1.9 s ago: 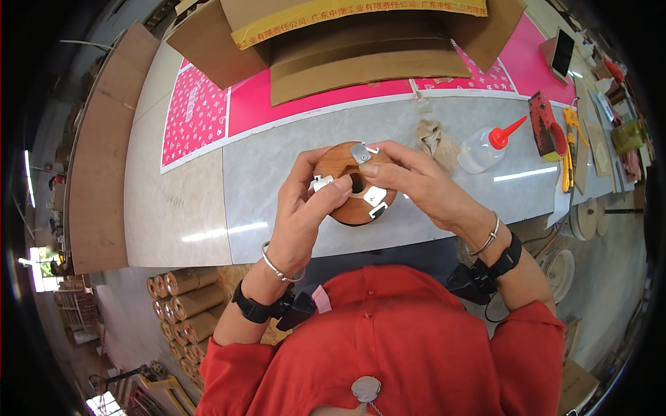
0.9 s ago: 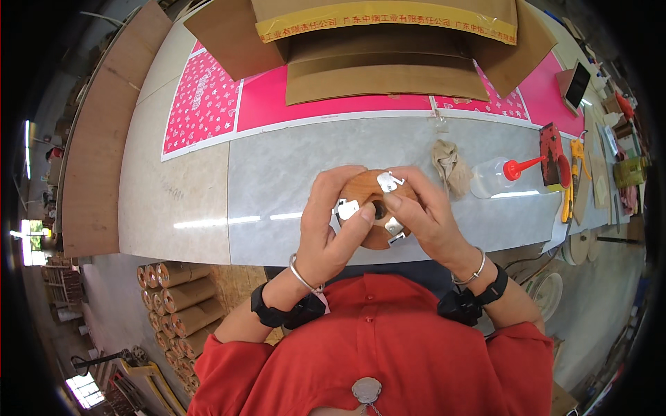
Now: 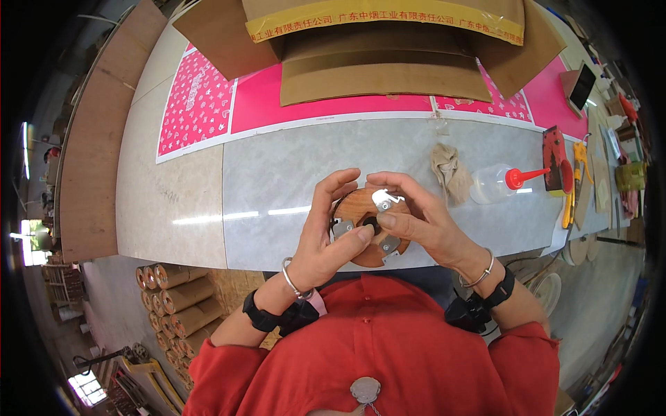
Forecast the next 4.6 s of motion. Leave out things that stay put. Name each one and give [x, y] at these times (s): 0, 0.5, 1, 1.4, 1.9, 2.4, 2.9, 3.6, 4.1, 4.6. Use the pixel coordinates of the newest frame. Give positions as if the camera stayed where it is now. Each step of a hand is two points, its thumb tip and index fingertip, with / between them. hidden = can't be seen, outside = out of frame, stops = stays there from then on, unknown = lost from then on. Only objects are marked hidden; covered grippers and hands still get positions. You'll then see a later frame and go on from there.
wooden cylinder with metal brackets: [370, 226] [368, 226] [366, 218] [351, 212] [357, 218] [425, 240] [381, 235] [392, 228] [400, 229] [391, 222]
brown paper sleeve: hidden hidden hidden hidden hidden [390, 231] [340, 228] [345, 221] stops
left hand: [368, 234]/[351, 170] [365, 235]/[353, 174] [363, 231]/[353, 178] [341, 223]/[344, 184] [376, 254]/[354, 184] [364, 207]/[373, 204] [314, 219]/[324, 210] [316, 225]/[320, 203] [323, 241]/[324, 217] [338, 247]/[333, 225]
right hand: [383, 218]/[371, 181] [379, 219]/[369, 187] [375, 217]/[367, 186] [362, 203]/[354, 178] [351, 237]/[373, 182] [436, 274]/[455, 215] [377, 266]/[398, 202] [403, 217]/[397, 199] [415, 215]/[412, 199] [407, 199]/[403, 189]

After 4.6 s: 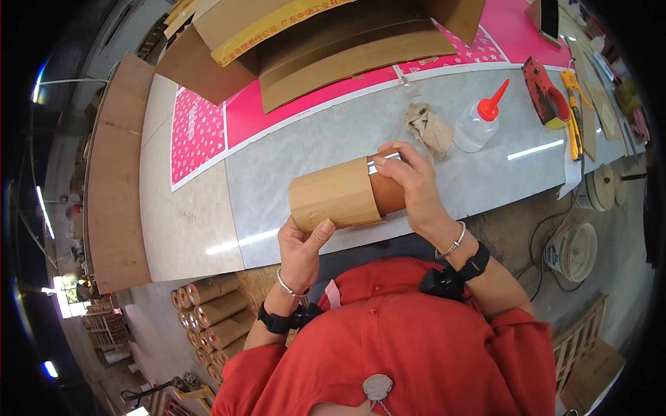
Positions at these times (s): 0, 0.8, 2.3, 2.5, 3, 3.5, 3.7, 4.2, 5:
wooden cylinder with metal brackets: [377, 187] [366, 192] [324, 200] [316, 196] [333, 196] [362, 168] [348, 174] [261, 378] [263, 386]
brown paper sleeve: [334, 196] [325, 196] hidden hidden [339, 226] [359, 189] [354, 194] [268, 377] [270, 381]
left hand: [330, 222]/[324, 204] [296, 194]/[302, 182] [273, 182]/[295, 168] [303, 180]/[310, 161] [332, 181]/[323, 160] [380, 218]/[322, 155] [374, 217]/[318, 170] [269, 366]/[259, 374] [265, 376]/[264, 390]
right hand: [383, 159]/[381, 154] [367, 182]/[375, 159] [270, 172]/[274, 158] [319, 163]/[316, 142] [344, 181]/[336, 166] [380, 149]/[371, 145] [360, 152]/[353, 154] [326, 231]/[329, 226] [344, 252]/[346, 242]

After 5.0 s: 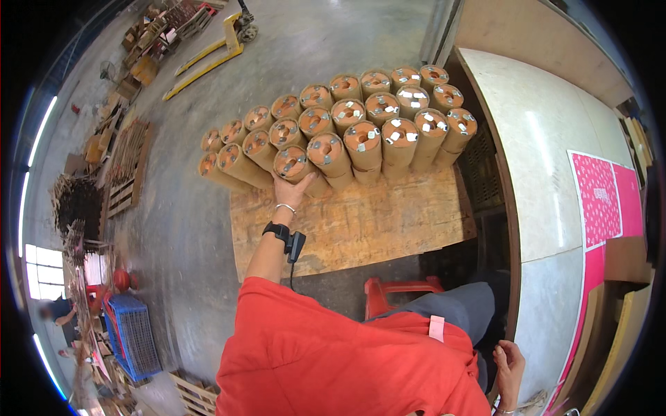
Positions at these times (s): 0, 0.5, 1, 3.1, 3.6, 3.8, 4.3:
large cardboard box: [618, 328] [618, 328] [618, 328] [629, 324] [628, 313] [627, 310] [629, 317]
left hand: [314, 175]/[283, 162] [339, 200]/[334, 193] [589, 314]/[610, 321] unknown
right hand: [499, 349]/[500, 344] [504, 367]/[502, 363] [485, 410]/[484, 408] [620, 330]/[623, 327] [627, 305]/[628, 301] [627, 303]/[628, 300] [606, 350]/[606, 347]

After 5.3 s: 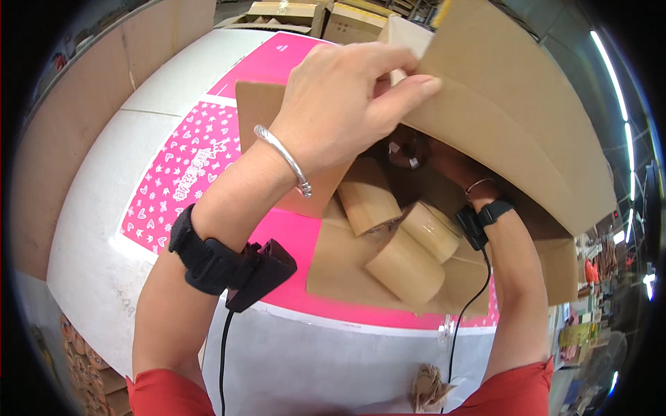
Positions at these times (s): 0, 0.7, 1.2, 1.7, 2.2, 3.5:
wooden cylinder with metal brackets: [407, 150] [388, 397] [367, 398] [365, 410] [365, 410] [352, 413]
brown paper sleeve: hidden outside outside outside [345, 333] [357, 353]
beige cloth rag: [429, 388] [429, 388] [429, 388] [429, 388] [429, 388] [356, 403]
large cardboard box: [447, 151] [463, 226] stops
left hand: [433, 93]/[406, 76] [354, 381]/[330, 375] [344, 389]/[324, 385] outside/[333, 414] [313, 303]/[290, 314] [366, 415]/[349, 371]
right hand: [425, 139]/[427, 124] [422, 377]/[434, 374] [386, 405]/[397, 398] outside outside [368, 413]/[371, 407]

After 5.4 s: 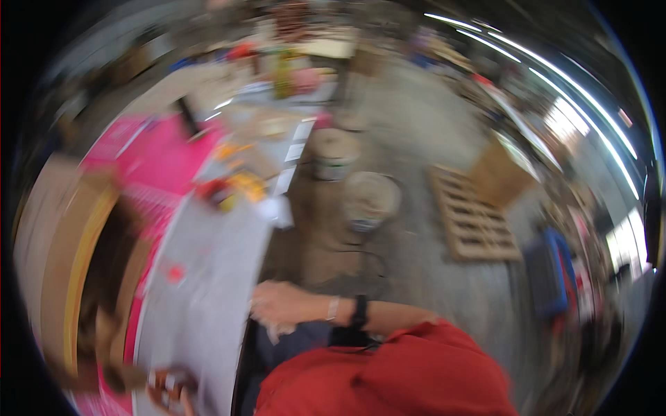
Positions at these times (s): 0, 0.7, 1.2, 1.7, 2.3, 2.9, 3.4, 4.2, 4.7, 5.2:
wooden cylinder with metal brackets: [172, 385] hidden hidden [181, 379] [165, 375] [172, 369] [178, 375] [180, 366] [185, 356] [188, 363]
beige cloth rag: [273, 324] [310, 290] [313, 298] [330, 313] [206, 332] [187, 405] [165, 354] [171, 356] [165, 327] [172, 347]
left hand: [162, 383]/[161, 379] [197, 231]/[194, 231] [281, 243]/[279, 227] [177, 379]/[148, 361] [186, 382]/[156, 376] [210, 377]/[174, 377] [213, 377]/[172, 378] [213, 365]/[173, 365] [218, 366]/[178, 364] [223, 365]/[181, 366]
right hand: [258, 312]/[260, 304] [306, 271]/[313, 268] [311, 278]/[316, 274] [321, 301]/[319, 296] [195, 319]/[191, 317] [178, 389]/[168, 386] [164, 352]/[162, 348] [165, 344]/[162, 338] [164, 327]/[163, 323] [171, 343]/[168, 338]

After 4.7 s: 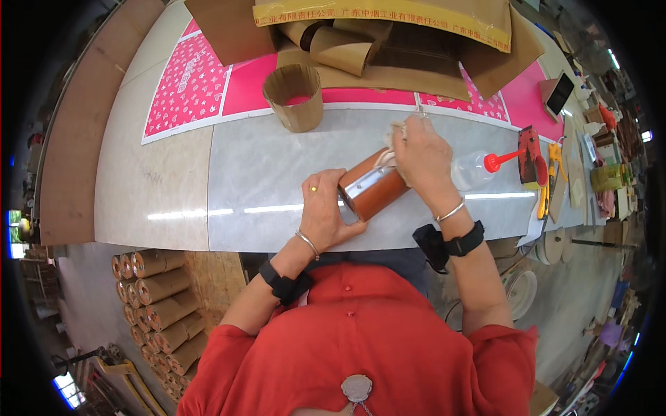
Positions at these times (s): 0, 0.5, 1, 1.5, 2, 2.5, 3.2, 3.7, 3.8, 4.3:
wooden cylinder with metal brackets: [374, 184] [367, 190] [377, 175] [379, 182] [388, 186] [354, 195] [352, 169] [370, 191] [375, 184] [378, 185]
beige cloth rag: [393, 146] [377, 163] [329, 199] [331, 206] [332, 196] [372, 164] [398, 165] [355, 160] [383, 159] [379, 184]
left hand: [361, 217]/[347, 171] [372, 226]/[342, 174] [359, 215]/[348, 169] [362, 220]/[352, 173] [360, 220]/[350, 183] [347, 215]/[339, 173] [360, 205]/[356, 151] [381, 215]/[368, 163] [387, 211]/[367, 158] [391, 211]/[369, 160]
right hand: [390, 144]/[394, 141] [377, 159]/[385, 155] [346, 171]/[357, 169] [350, 185]/[353, 179] [340, 180]/[346, 169] [377, 159]/[389, 153] [412, 159]/[410, 158] [360, 148]/[368, 144] [379, 155]/[387, 150] [375, 172]/[384, 171]

